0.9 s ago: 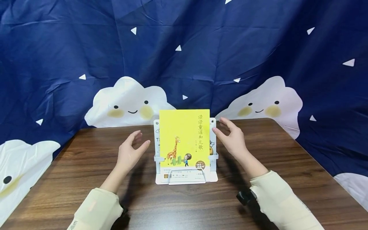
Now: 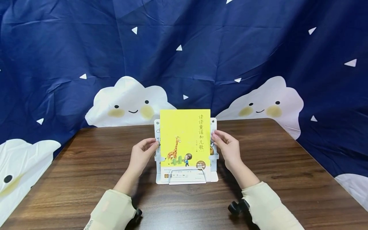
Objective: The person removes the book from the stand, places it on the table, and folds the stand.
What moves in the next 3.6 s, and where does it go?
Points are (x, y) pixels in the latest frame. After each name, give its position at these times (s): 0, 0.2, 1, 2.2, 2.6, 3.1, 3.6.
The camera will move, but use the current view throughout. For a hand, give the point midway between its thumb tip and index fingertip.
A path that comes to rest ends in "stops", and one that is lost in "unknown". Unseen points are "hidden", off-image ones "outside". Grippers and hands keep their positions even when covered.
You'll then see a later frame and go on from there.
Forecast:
yellow book with giraffe cover: (186, 144) (186, 144) (186, 144) (185, 131) (185, 125) (189, 118) (204, 117)
left hand: (162, 142) (163, 143) (165, 145) (164, 134) (164, 128) (167, 121) (180, 119)
right hand: (219, 134) (218, 136) (214, 140) (214, 128) (215, 121) (221, 115) (234, 112)

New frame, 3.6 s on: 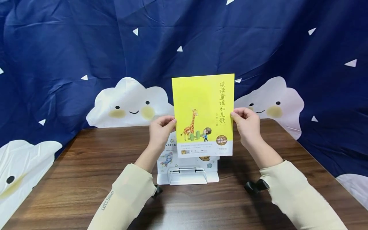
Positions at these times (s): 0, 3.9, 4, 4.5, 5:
yellow book with giraffe cover: (204, 118) (255, 172) stops
left hand: (180, 119) (235, 171) stops
right hand: (235, 113) (279, 163) (279, 163) unknown

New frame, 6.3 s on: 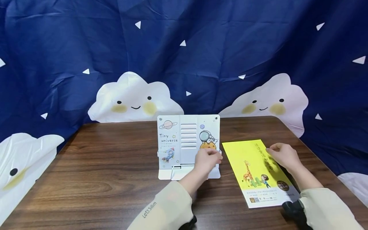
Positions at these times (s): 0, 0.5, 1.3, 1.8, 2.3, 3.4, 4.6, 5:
white folding book stand with space cartoons: (189, 146) (189, 146) (189, 146) (189, 146) (189, 146) (185, 146) (181, 151) (179, 152)
left hand: (225, 155) (202, 141) (168, 132) (159, 137) (164, 143) (161, 146) (159, 161) (162, 167)
right hand: (273, 149) (259, 139) (235, 133) (225, 137) (221, 143) (217, 142) (209, 137) (206, 135)

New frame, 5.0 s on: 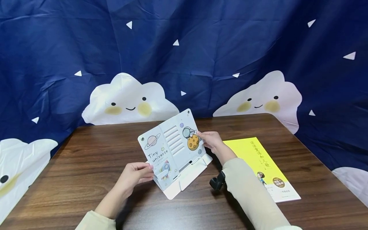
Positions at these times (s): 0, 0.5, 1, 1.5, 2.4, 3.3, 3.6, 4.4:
white folding book stand with space cartoons: (175, 153) (175, 156) (173, 157) (173, 157) stops
left hand: (158, 168) (163, 176) (167, 179) (172, 182) (180, 183) (181, 183) (177, 182) (156, 149)
right hand: (201, 134) (197, 133) (192, 131) (186, 131) (178, 131) (179, 128) (185, 125) (192, 125)

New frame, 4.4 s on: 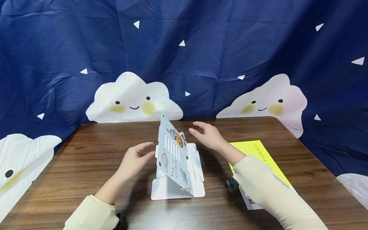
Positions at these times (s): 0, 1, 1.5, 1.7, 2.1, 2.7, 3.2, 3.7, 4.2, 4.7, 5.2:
white folding book stand with space cartoons: (176, 161) (175, 161) (174, 161) (174, 161) (175, 161) (177, 160) (181, 159) (184, 159) stops
left hand: (159, 149) (172, 156) (174, 160) unknown
right hand: (196, 126) (184, 161) (178, 172) (179, 172) (182, 174) (184, 173) (188, 171) (190, 171) stops

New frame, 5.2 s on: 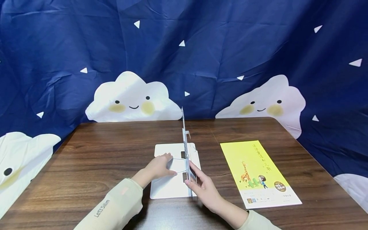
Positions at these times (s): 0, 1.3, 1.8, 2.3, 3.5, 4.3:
white folding book stand with space cartoons: (185, 159) (178, 159) (170, 158) (165, 161) (164, 166) (164, 168)
left hand: (179, 164) (162, 136) (155, 138) (145, 148) (139, 168) (137, 174)
right hand: (191, 170) (185, 172) (178, 176) (174, 179) (169, 186) (168, 188)

